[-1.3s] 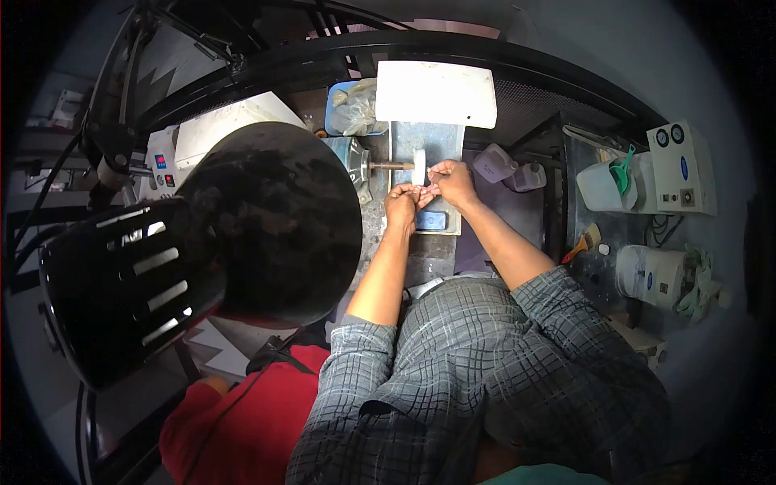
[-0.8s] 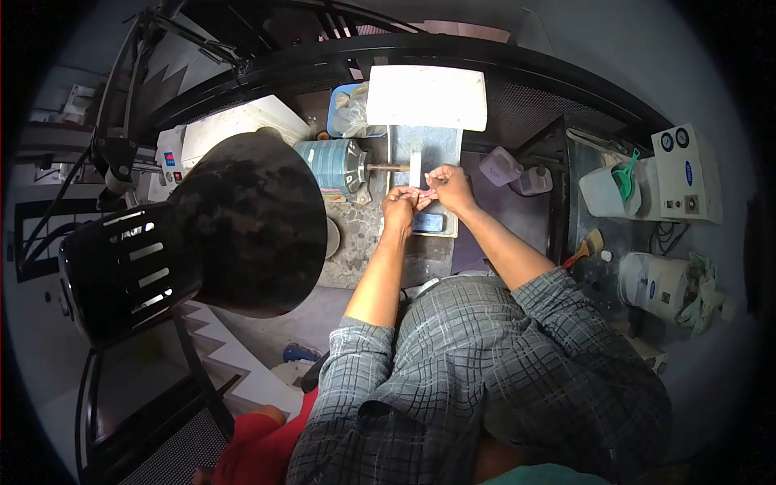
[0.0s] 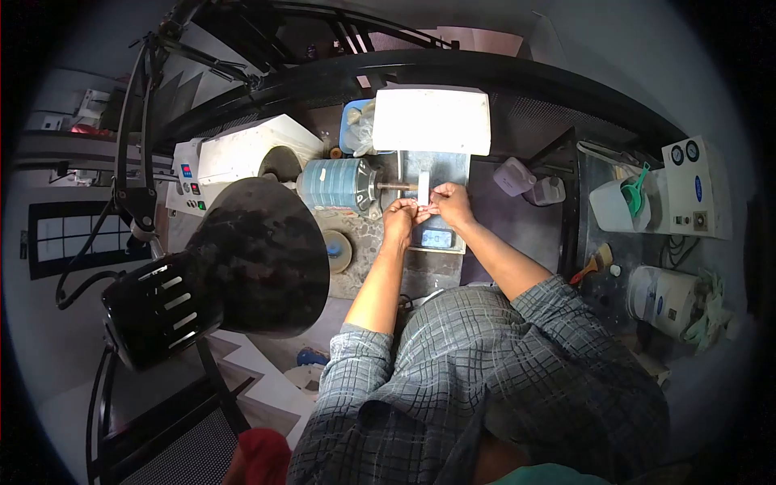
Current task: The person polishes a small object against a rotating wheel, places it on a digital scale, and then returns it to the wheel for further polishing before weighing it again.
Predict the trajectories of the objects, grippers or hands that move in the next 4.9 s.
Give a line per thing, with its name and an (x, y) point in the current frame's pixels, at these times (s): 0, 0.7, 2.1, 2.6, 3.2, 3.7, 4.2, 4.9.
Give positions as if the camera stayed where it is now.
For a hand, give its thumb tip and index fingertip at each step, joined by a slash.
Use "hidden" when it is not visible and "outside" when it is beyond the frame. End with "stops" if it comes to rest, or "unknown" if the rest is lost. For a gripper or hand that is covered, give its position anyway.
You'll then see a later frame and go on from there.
right hand: (430, 189)/(430, 189) (434, 195)/(436, 194) (437, 201)/(439, 199) (435, 196)/(436, 194) (435, 209)/(437, 206) (436, 199)/(438, 198) (437, 190)/(437, 191) (434, 191)/(433, 191)

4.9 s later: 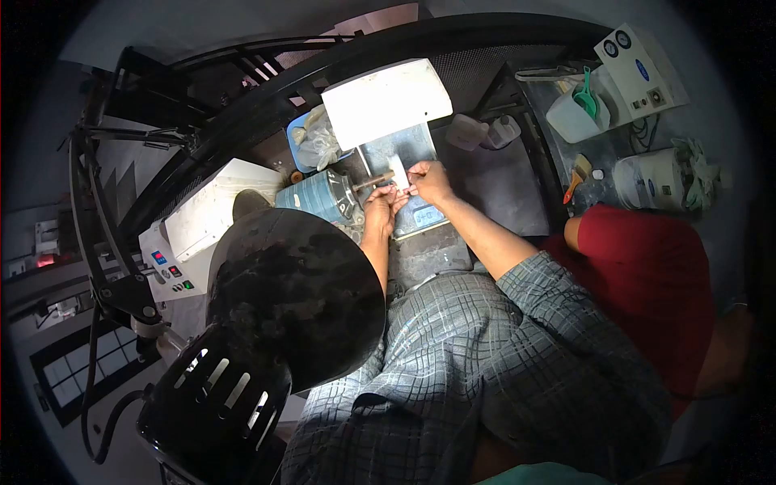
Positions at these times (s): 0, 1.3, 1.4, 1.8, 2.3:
left hand: (391, 185)/(392, 184) (405, 189)/(409, 188) (406, 189)/(409, 188) (402, 189)/(404, 188) (396, 188)/(397, 187)

